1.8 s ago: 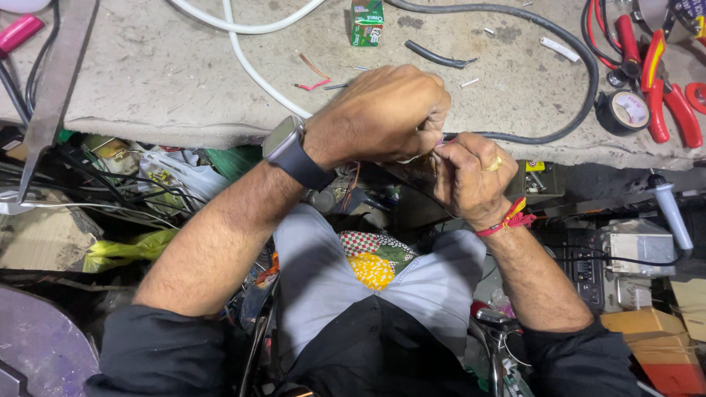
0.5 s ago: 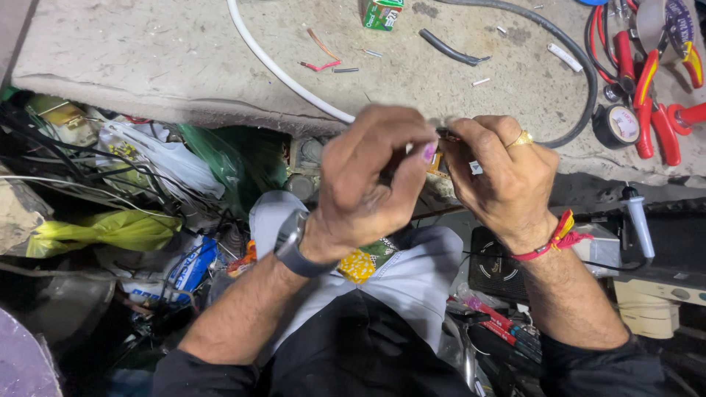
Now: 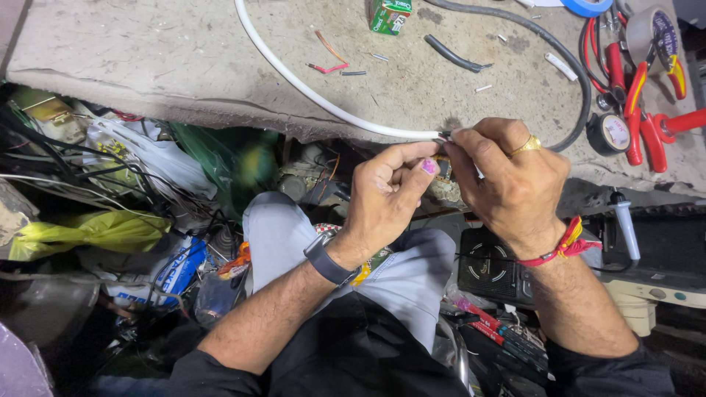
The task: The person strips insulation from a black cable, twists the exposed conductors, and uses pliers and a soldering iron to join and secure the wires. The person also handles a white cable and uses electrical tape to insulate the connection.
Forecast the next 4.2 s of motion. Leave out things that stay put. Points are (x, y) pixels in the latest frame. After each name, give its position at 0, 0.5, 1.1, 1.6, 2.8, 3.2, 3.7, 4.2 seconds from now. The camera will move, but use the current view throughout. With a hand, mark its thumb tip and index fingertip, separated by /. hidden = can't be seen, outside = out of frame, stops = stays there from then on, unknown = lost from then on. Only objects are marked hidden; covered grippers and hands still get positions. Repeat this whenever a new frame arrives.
white cable: (292, 79) (303, 80) (302, 85) (301, 81) (297, 82) (284, 73) (266, 52) (287, 76)
long black cable: (586, 88) (582, 84) (580, 84) (584, 87) (589, 98) (590, 99) (596, 102) (591, 95)
left hand: (432, 167)/(434, 150) (446, 170)/(448, 137) (451, 162)/(444, 137) (443, 159)/(446, 141) (423, 174)/(418, 156) (414, 165)/(426, 144) (420, 142)/(431, 127) (430, 168)/(426, 151)
right hand: (450, 147)/(460, 136) (457, 147)/(469, 141) (461, 145)/(455, 152) (460, 145)/(453, 153) (456, 170)/(460, 145) (448, 162)/(454, 151) (448, 154)/(461, 142) (452, 164)/(460, 147)

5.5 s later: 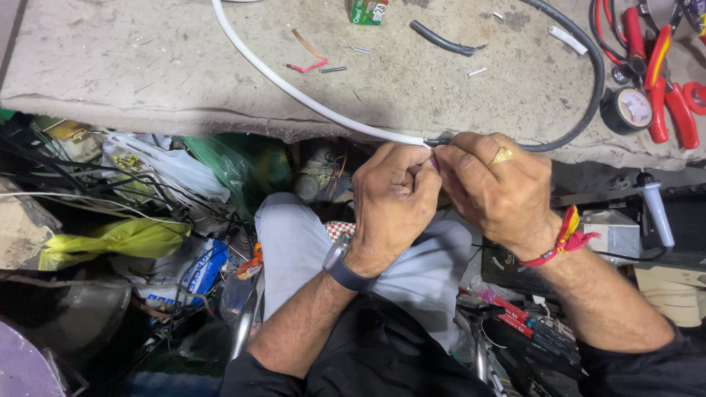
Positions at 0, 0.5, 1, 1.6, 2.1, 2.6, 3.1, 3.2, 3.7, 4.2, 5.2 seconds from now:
white cable: (282, 85) (267, 78) (263, 73) (250, 58) (227, 38) (224, 34) stops
long black cable: (598, 72) (601, 76) (600, 83) (613, 105) (596, 111) (593, 108) stops
left hand: (431, 163)/(427, 155) (425, 171)/(421, 160) (415, 177)/(424, 157) (399, 159)/(425, 148) (415, 155)/(421, 145) (417, 135)/(426, 135) (422, 137)/(429, 132) (422, 139)/(430, 136) (420, 138)/(429, 136) (413, 133)/(436, 130) (414, 137)/(441, 126)
right hand: (443, 164)/(443, 149) (449, 176)/(462, 160) (440, 163)/(426, 167) (409, 171)/(400, 172) (416, 165)/(411, 163) (421, 156)/(417, 157) (424, 162)/(428, 151) (418, 165)/(448, 147) (427, 153)/(440, 145) (419, 143)/(430, 148) (424, 152)/(440, 147)

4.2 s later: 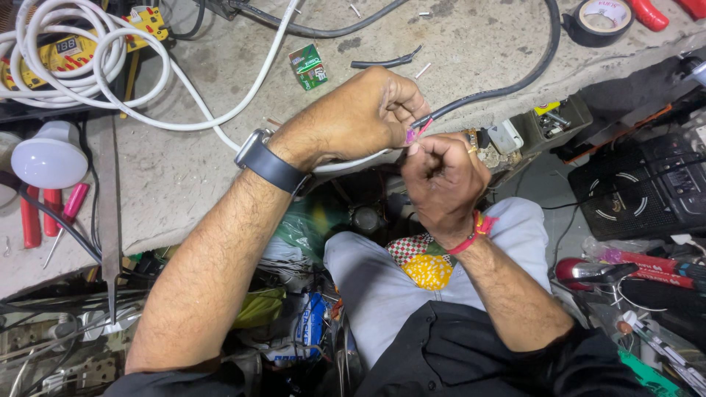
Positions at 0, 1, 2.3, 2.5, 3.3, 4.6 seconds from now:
white cable: (225, 138) (226, 141) (236, 144) (234, 143) (232, 145) (239, 147)
red-handled needle-nose pliers: (660, 11) (660, 11) (660, 11) outside (460, 211) (462, 200)
left hand: (404, 140)/(424, 127) (407, 142)/(427, 121) (416, 140)/(440, 124) (418, 139)/(442, 125) (409, 145)/(434, 134) (416, 144)/(438, 127)
right hand: (413, 145)/(424, 145) (417, 152)/(424, 143) (583, 64)/outside (595, 74)/outside (470, 268)/(445, 215) (471, 247)/(452, 214)

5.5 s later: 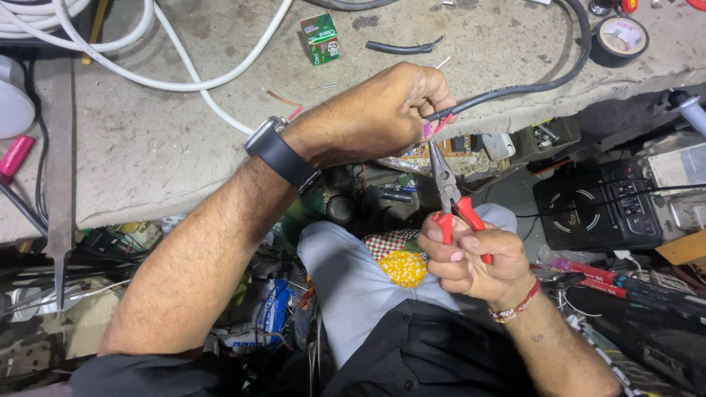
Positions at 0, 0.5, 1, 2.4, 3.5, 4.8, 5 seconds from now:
white cable: (224, 117) (222, 115) (223, 115) (221, 115) (219, 116) (276, 114) (231, 121)
long black cable: (586, 37) (576, 39) (575, 39) (581, 38) (573, 40) (351, 2) (572, 20)
red-handled needle-nose pliers: (452, 203) (462, 191) (461, 189) (446, 202) (462, 185) (456, 174) (443, 204)
left hand: (422, 128)/(450, 118) (420, 136)/(446, 123) (420, 135)/(445, 120) (421, 129)/(446, 114) (425, 129)/(444, 118) (441, 106)/(461, 83) (424, 125)/(438, 118)
right hand: (472, 244)/(436, 235) (454, 220)/(481, 171) (452, 211)/(483, 171) (477, 252)/(425, 228) (454, 202)/(483, 167) (464, 184)/(445, 190) (472, 216)/(446, 236)

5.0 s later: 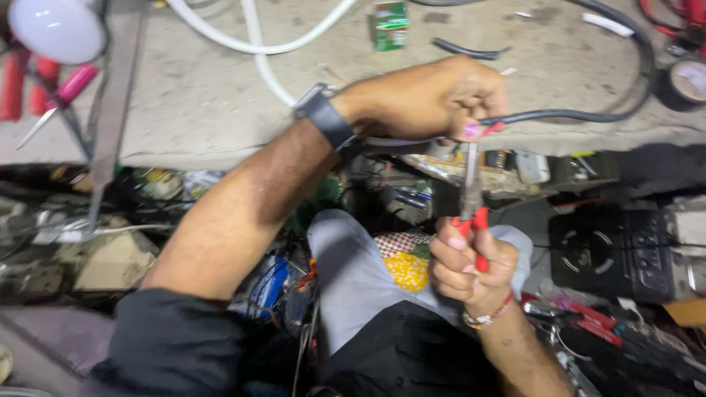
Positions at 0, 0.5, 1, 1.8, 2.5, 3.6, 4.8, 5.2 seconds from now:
white cable: (278, 92) (275, 86) (275, 86) (275, 88) (289, 96) (293, 105) stops
long black cable: (646, 57) (649, 64) (649, 63) (647, 62) (646, 60) (646, 39) (651, 42) (653, 45)
red-handled needle-nose pliers: (471, 215) (485, 211) (489, 198) (471, 223) (480, 229) outside stops
left hand: (466, 134)/(482, 129) (468, 135)/(488, 129) (470, 134)/(487, 127) (473, 128)/(491, 125) (450, 159)/(453, 136) (452, 161)/(452, 144) (468, 154)/(458, 135) (443, 161)/(464, 119)
right hand: (495, 233)/(464, 248) (461, 245)/(487, 194) (469, 229)/(506, 178) (483, 262)/(445, 237) (484, 259)/(491, 215) (477, 155)/(478, 141) (465, 150)/(472, 129) (476, 156)/(493, 128)

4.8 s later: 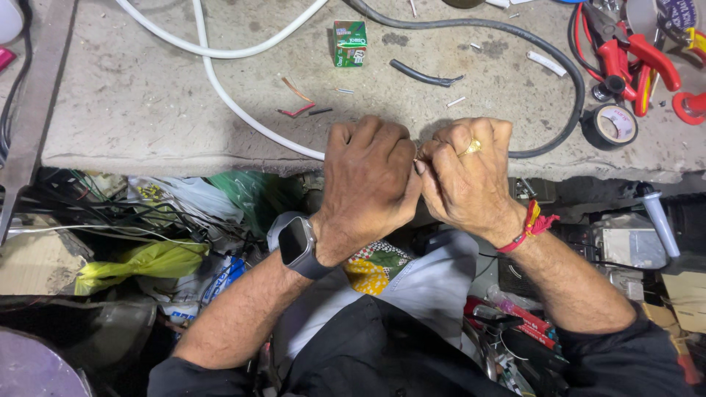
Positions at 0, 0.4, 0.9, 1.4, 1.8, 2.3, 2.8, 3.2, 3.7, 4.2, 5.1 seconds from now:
white cable: (245, 115) (242, 115) (294, 131) stops
long black cable: (579, 86) (579, 90) (590, 97) stops
red-handled needle-nose pliers: (622, 49) (622, 49) (622, 49) (622, 49) (622, 49) (622, 49) (622, 49) (622, 49) (577, 54) (578, 59) hidden
small green box: (350, 43) (350, 43) (350, 43) (352, 38) (337, 12) (314, 48) outside outside outside hidden hidden
left hand: (420, 174)/(411, 155) (396, 179)/(416, 141) (372, 129)/(375, 108) (368, 60)/outside (359, 12)/(351, 2) (323, 22)/(329, 25) outside outside outside (453, 21)/outside (467, 28)/outside
right hand: (419, 168)/(425, 149) (428, 175)/(443, 150) (470, 182)/(487, 179) (485, 194)/(501, 190) (590, 133)/(626, 123) outside outside outside (614, 32)/(609, 53) outside/(683, 5) outside

